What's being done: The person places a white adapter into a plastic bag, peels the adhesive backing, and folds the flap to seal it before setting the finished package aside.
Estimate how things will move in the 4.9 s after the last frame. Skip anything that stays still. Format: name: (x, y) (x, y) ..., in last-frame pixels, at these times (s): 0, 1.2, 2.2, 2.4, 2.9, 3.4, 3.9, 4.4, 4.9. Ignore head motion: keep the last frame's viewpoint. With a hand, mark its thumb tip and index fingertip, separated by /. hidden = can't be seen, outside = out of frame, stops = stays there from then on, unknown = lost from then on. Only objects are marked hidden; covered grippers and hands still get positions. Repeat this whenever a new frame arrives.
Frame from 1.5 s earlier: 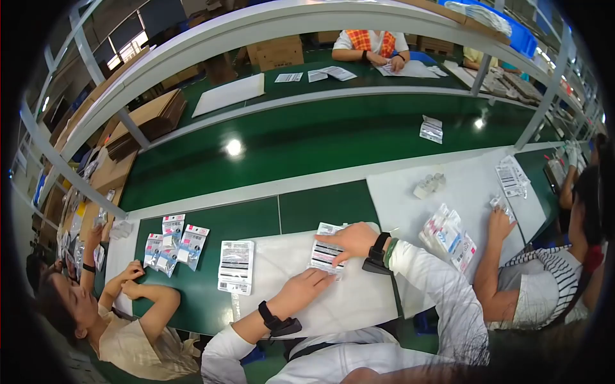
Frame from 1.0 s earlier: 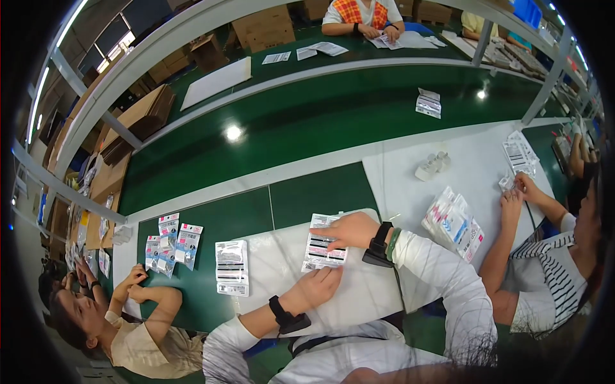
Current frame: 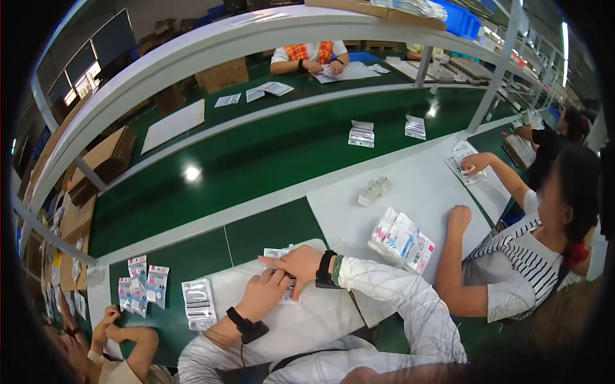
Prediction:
printed plastic bag: (282, 274) (287, 272) (289, 274) (289, 273) (289, 265) (286, 264) (286, 266) (295, 269) (295, 270)
white adapter: hidden (294, 279) (310, 277) (301, 294) (307, 275) hidden hidden hidden hidden
left hand: (281, 287)/(285, 277) (282, 283)/(286, 274) (291, 285)/(292, 279) (289, 282)/(291, 275) (293, 281)/(296, 269) (293, 274)/(293, 265) (280, 264)/(281, 258) (287, 285)/(288, 271) (281, 300)/(284, 278)
right hand: (297, 299)/(263, 253) (314, 282)/(295, 278) (313, 289)/(313, 268) (306, 304)/(306, 283) (300, 286)/(310, 265) (305, 272)/(311, 265) (302, 279)/(306, 275) (316, 280)/(320, 274) (320, 271)/(302, 270)

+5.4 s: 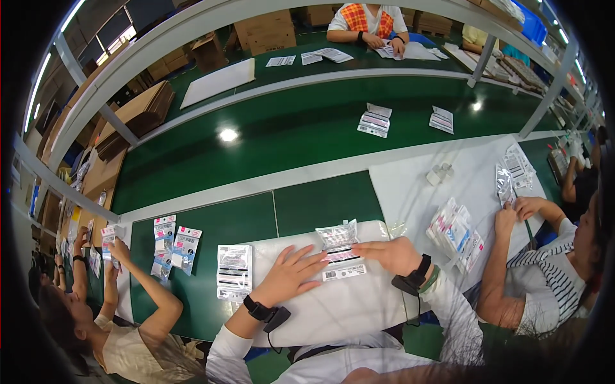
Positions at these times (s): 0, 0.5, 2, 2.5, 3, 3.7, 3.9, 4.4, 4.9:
printed plastic bag: (340, 251) (340, 247) (338, 251) (340, 250) (337, 250) (322, 175) (302, 130) stops
printed plastic bag: (234, 272) (234, 272) (234, 272) (234, 272) (234, 272) (240, 273) (236, 265) (347, 255) (344, 255)
left hand: (317, 284)/(326, 264) (319, 295)/(329, 270) (322, 288)/(327, 257) (325, 271)/(324, 255) (318, 266)/(321, 255) (251, 281)/(246, 264) (252, 277)/(249, 259) (347, 272)/(347, 255) (348, 274)/(347, 265)
right hand: (377, 253)/(356, 251) (335, 277)/(332, 272) (375, 257)/(356, 245) (361, 266)/(357, 244) (370, 258)/(361, 249) (333, 195)/(331, 167) (332, 227)/(332, 203) (355, 236)/(362, 228) (349, 251)/(336, 240)

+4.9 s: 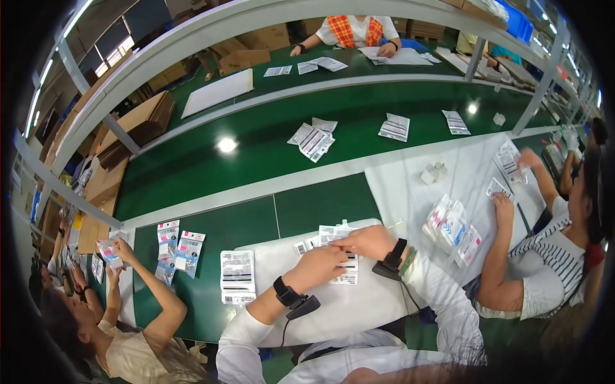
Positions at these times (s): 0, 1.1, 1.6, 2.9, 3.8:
white adapter: (428, 177) (428, 177) hidden (351, 273) hidden
left hand: (343, 272)/(343, 264) (335, 274)/(340, 263) (341, 268)/(347, 258) (345, 264)/(351, 258) (337, 259)/(343, 253)
right hand: (344, 251)/(331, 241) (350, 284)/(336, 243) (431, 182)/(433, 172) (362, 279)/(356, 264) (360, 252)/(363, 244)

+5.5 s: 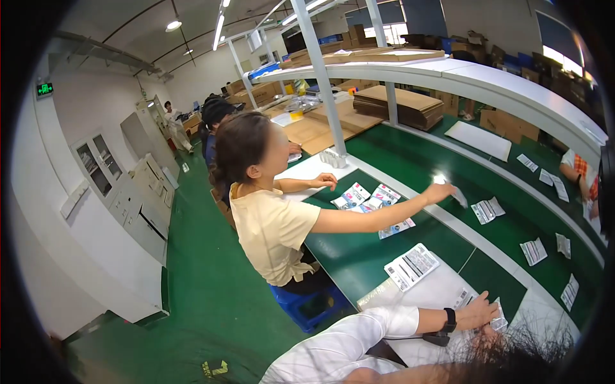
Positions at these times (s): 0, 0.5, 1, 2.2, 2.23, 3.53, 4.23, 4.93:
left hand: (487, 318)/(491, 313) (485, 327)/(491, 324) (453, 324)/(472, 322) (448, 329)/(460, 340) (448, 329)/(460, 339) (447, 329)/(461, 338) (448, 327)/(468, 330) (458, 339)/(467, 330)
right hand: (476, 338)/(480, 336) (481, 347)/(489, 338) (482, 350)/(485, 334) (461, 346)/(465, 340) (458, 347)/(462, 342) (492, 348)/(496, 340) (486, 358)/(486, 341) (475, 354)/(487, 345)

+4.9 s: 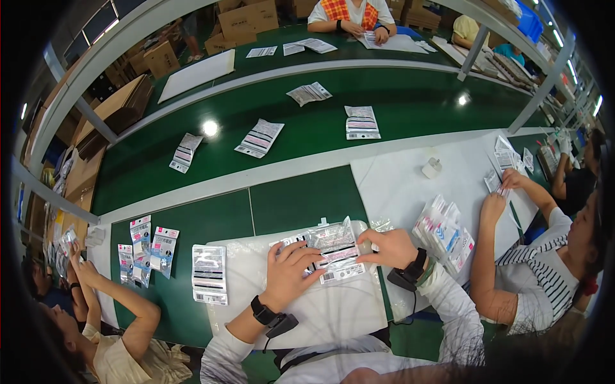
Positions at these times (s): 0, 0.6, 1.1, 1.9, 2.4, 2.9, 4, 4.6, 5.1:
printed plastic bag: (337, 252) (338, 250) (347, 249) (325, 152) (332, 133) stops
printed plastic bag: (297, 243) (297, 243) (297, 243) (325, 248) (323, 252) (324, 251) (336, 242) (339, 244) (339, 247)
left hand: (323, 271)/(320, 258) (313, 266)/(315, 260) (315, 262)/(321, 252) (326, 259)/(335, 247) (321, 261)/(329, 244) (311, 261)/(314, 240) (332, 259)/(335, 251) (335, 271)/(341, 262) (321, 294)/(333, 278)
right hand: (357, 261)/(359, 242) (367, 256)/(358, 245) (352, 226)/(353, 208) (341, 153)/(340, 144) (345, 210)/(345, 203) (339, 251)/(348, 242) (364, 204)/(363, 197) (340, 249)/(327, 225) (352, 274)/(330, 222)

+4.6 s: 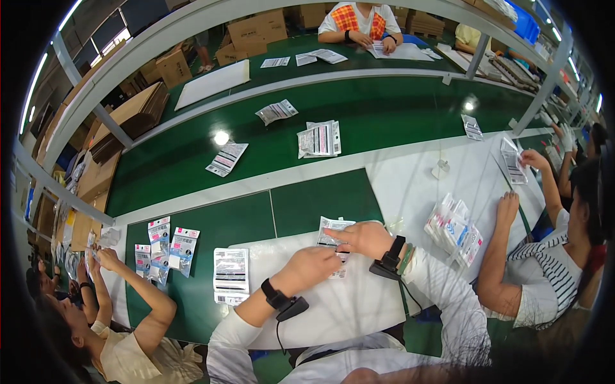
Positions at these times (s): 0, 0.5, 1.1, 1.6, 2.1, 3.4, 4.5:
printed plastic bag: (334, 246) (335, 248) (342, 248) (345, 249) (347, 258) (343, 251) (347, 254)
white adapter: (440, 170) (440, 170) (440, 170) (424, 188) (396, 215) (361, 263) hidden
left hand: (332, 272)/(338, 264) (317, 293)/(329, 278) (331, 256)/(339, 245) (334, 255)/(348, 242) (340, 266)/(350, 249) (351, 264)/(356, 251) (336, 246)/(337, 241)
right hand: (338, 251)/(325, 229) (348, 276)/(328, 226) (352, 265)/(340, 221) (435, 164)/(441, 158) (408, 227)/(402, 215) (351, 274)/(360, 249) (355, 266)/(349, 252)

